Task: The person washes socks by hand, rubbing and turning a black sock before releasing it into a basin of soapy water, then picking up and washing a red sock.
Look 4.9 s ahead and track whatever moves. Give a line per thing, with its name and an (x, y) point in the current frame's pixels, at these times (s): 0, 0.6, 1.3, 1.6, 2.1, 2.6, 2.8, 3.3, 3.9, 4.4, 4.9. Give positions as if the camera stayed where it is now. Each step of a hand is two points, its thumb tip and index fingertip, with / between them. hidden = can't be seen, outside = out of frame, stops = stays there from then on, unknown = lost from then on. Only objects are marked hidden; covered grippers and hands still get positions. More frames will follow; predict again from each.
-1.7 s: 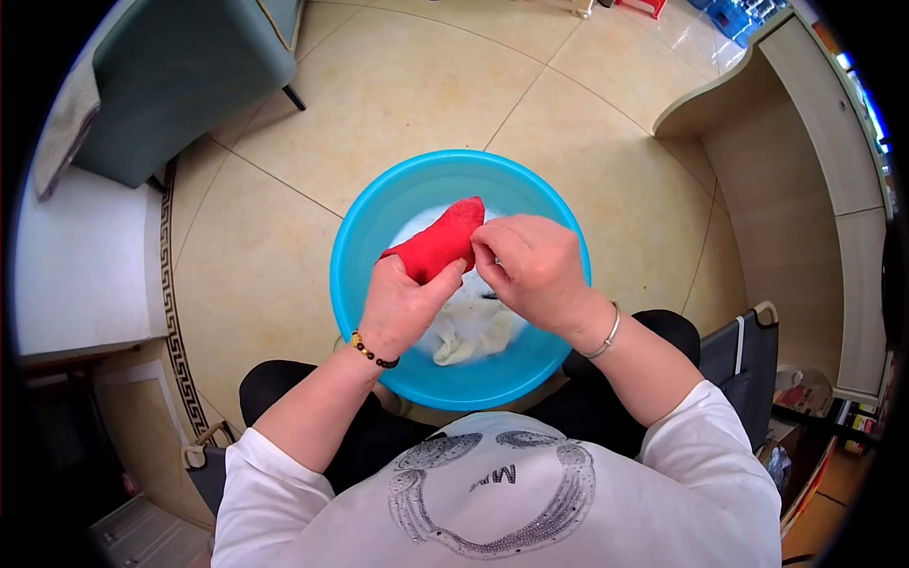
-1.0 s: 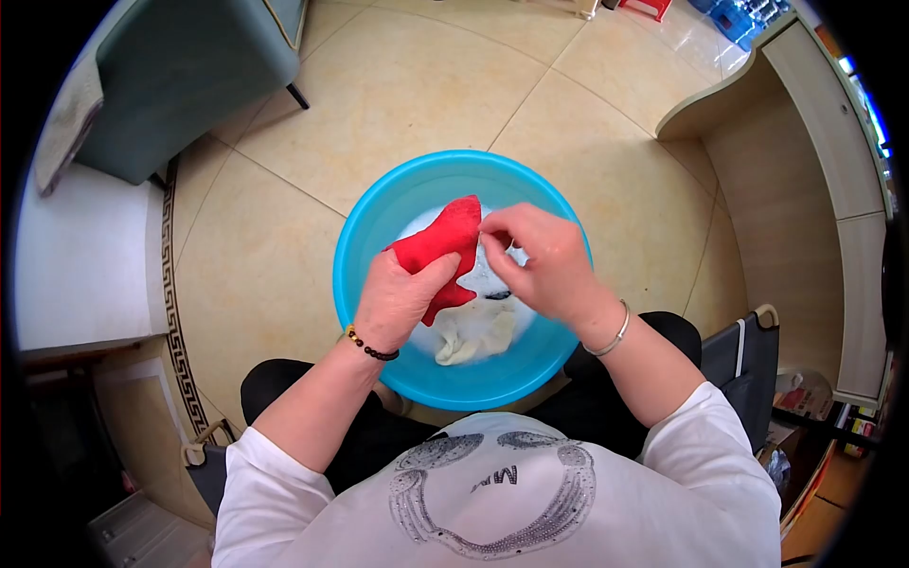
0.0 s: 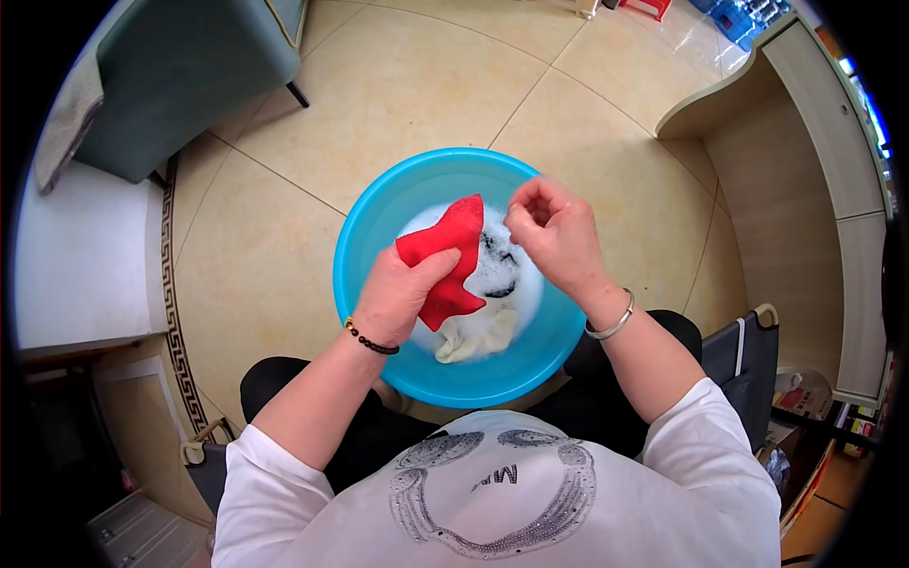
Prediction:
left hand: (456, 253)/(462, 239) (461, 254)/(466, 243) (461, 252)/(466, 239) (463, 256)/(466, 238) (455, 245)/(461, 235) (451, 242)/(459, 231) (458, 245)/(465, 236) (448, 239)/(458, 231) (460, 243)/(467, 236) (449, 235)/(460, 229) (464, 251)/(464, 238)
right hand: (512, 212)/(515, 211) (482, 245)/(480, 235) (480, 245)/(481, 235) (480, 253)/(477, 244) (502, 220)/(500, 218) (482, 244)/(482, 237) (484, 246)/(483, 240) (496, 232)/(495, 223) (487, 236)/(497, 237) (490, 232)/(496, 240) (482, 249)/(483, 241)

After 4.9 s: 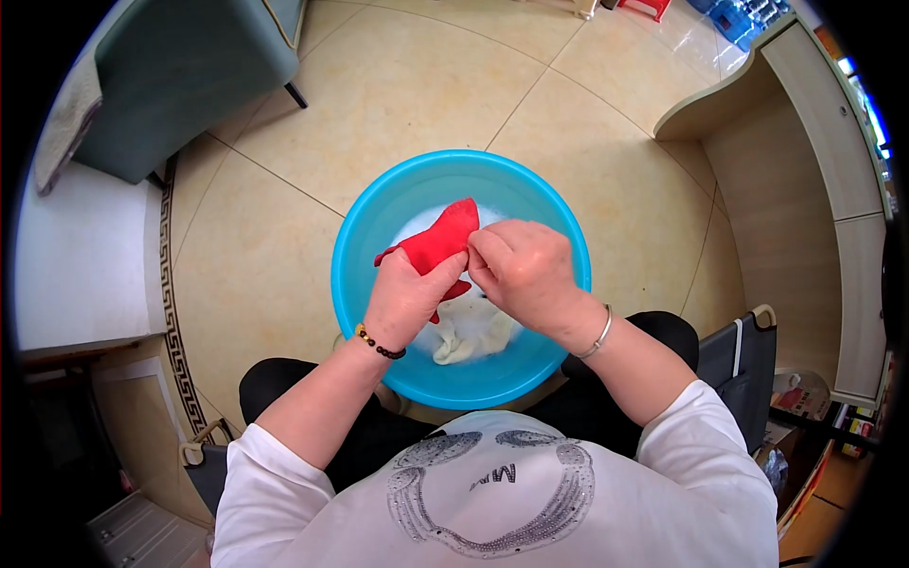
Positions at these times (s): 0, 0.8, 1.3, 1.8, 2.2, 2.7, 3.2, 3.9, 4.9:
red sock: (439, 244) (443, 260) (449, 260) (463, 273) (465, 280) (463, 270) (465, 246) (457, 254) (453, 273)
left hand: (461, 254)/(462, 241) (450, 246)/(458, 231) (458, 251)/(463, 240) (447, 235)/(461, 235) (470, 255)/(461, 234) (432, 252)/(453, 245) (426, 245)/(445, 232) (447, 240)/(460, 242) (455, 246)/(469, 254)
right hand: (479, 253)/(481, 244) (491, 231)/(491, 224) (503, 218)/(506, 211) (475, 240)/(475, 243) (476, 247)/(456, 234) (479, 230)/(475, 240) (516, 190)/(502, 203) (510, 198)/(501, 210) (482, 249)/(483, 244)

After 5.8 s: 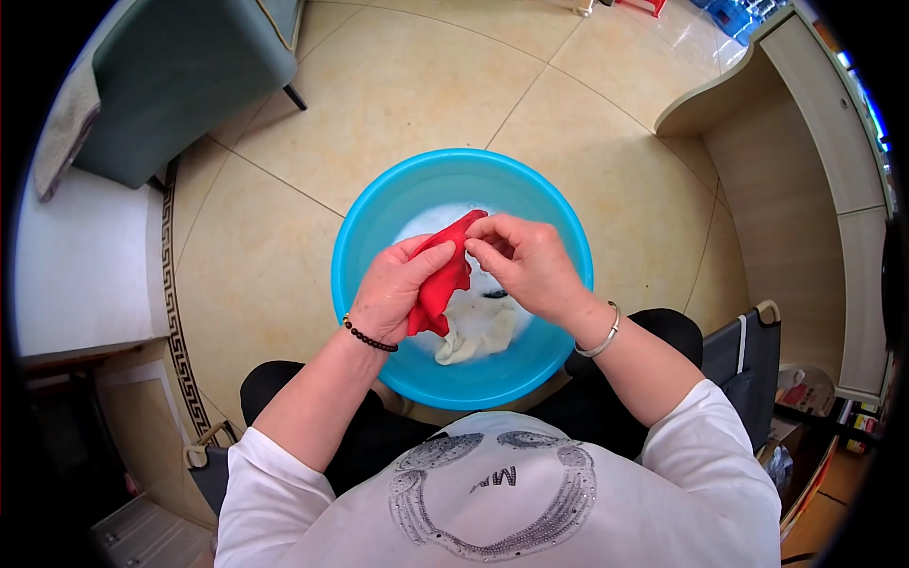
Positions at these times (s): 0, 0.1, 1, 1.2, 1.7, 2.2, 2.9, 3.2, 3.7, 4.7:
red sock: (445, 270) (445, 270) (455, 267) (445, 271) (448, 276) (449, 274) (447, 275) (444, 273) (464, 277) (462, 284)
left hand: (447, 239)/(461, 240) (450, 241)/(462, 242) (453, 240)/(467, 242) (432, 229)/(461, 237) (436, 235)/(462, 250) (435, 232)/(463, 247) (439, 235)/(458, 240) (440, 233)/(451, 242) (459, 257)/(461, 251) (462, 257)/(470, 250)
right hand: (475, 246)/(474, 245) (474, 249)/(475, 244) (508, 220)/(509, 217) (483, 239)/(480, 235) (478, 251)/(475, 245) (485, 239)/(490, 239) (490, 225)/(486, 221) (490, 237)/(486, 248) (488, 244)/(484, 255) (481, 245)/(483, 241)

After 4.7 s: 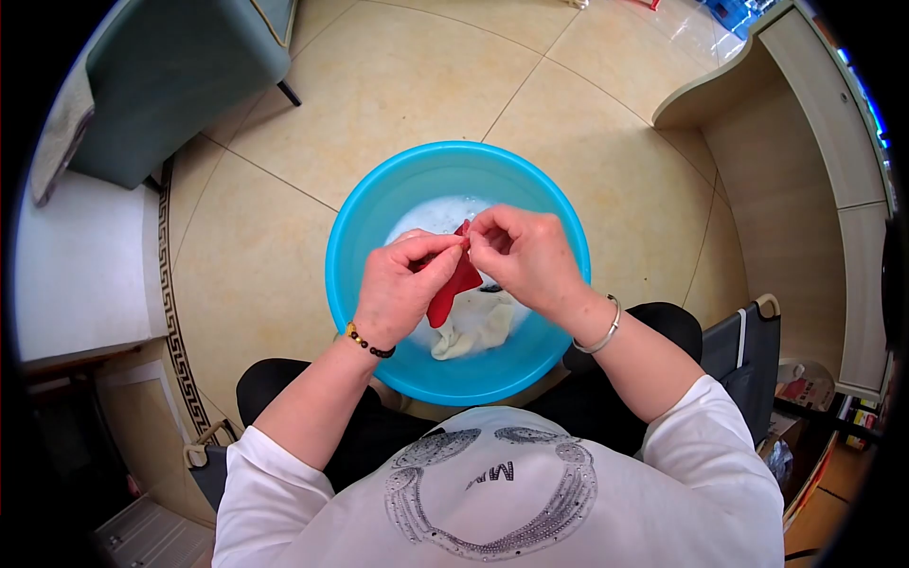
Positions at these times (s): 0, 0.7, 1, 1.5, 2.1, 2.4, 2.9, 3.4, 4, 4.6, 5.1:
left hand: (455, 253)/(463, 245) (434, 235)/(452, 234) (445, 244)/(457, 240) (426, 235)/(455, 233) (441, 235)/(459, 242) (443, 232)/(463, 242) (450, 244)/(465, 241) (454, 248)/(459, 247) (438, 234)/(451, 233) (433, 232)/(451, 227) (428, 231)/(452, 230)
right hand: (475, 240)/(477, 236) (466, 242)/(469, 234) (473, 241)/(479, 240) (488, 202)/(482, 213) (471, 218)/(470, 237) (475, 216)/(471, 229) (483, 220)/(484, 216) (478, 242)/(479, 238) (469, 236)/(471, 231) (499, 208)/(505, 205) (471, 231)/(468, 220)

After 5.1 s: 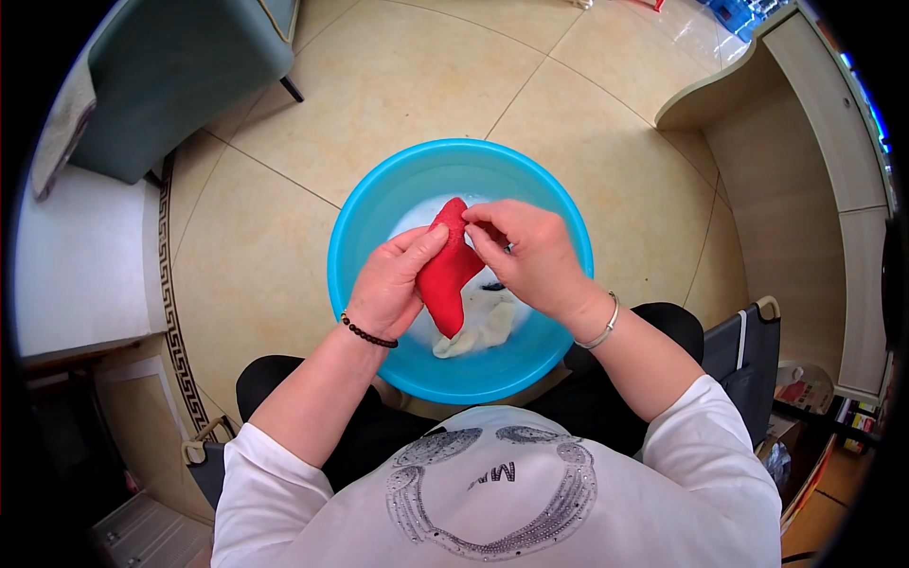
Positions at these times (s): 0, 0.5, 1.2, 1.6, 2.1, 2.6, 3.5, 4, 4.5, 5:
red sock: (447, 268) (452, 268) (452, 266) (456, 267) (450, 265) (453, 268) (452, 268) (460, 254) (466, 257) (453, 249)
right hand: (478, 229)/(476, 218) (504, 202)/(507, 199) (468, 245)/(473, 245) (476, 240)/(484, 240) (479, 231)/(478, 228) (471, 247)/(478, 247) (480, 214)/(481, 205) (475, 212)/(468, 228) (481, 204)/(474, 223) (494, 198)/(492, 196)

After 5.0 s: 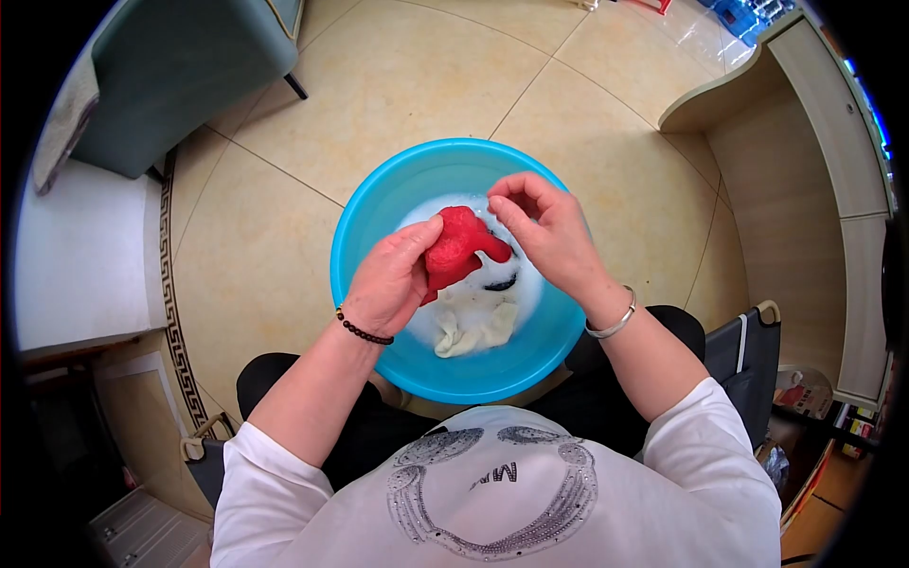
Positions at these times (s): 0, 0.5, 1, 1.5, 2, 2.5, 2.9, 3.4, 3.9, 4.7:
red sock: (457, 248) (453, 248) (459, 250) (454, 248) (473, 252) (475, 278) (472, 268) (471, 271) stops
left hand: (436, 212)/(469, 221) (432, 219)/(458, 230) (446, 230)/(460, 233) (434, 222)/(456, 222) (448, 235)/(463, 229) (467, 253)/(472, 253) (446, 233)/(462, 240) (452, 238)/(469, 251) (461, 243)/(464, 252) (464, 254)/(467, 256)
right hand: (499, 197)/(496, 195) (475, 250)/(479, 239) (485, 238)/(490, 234) (478, 237)/(480, 228) (494, 214)/(489, 209) (481, 250)/(479, 255) (493, 239)/(481, 240) (493, 242)/(481, 245) (497, 245)/(479, 244) (480, 250)/(477, 247)

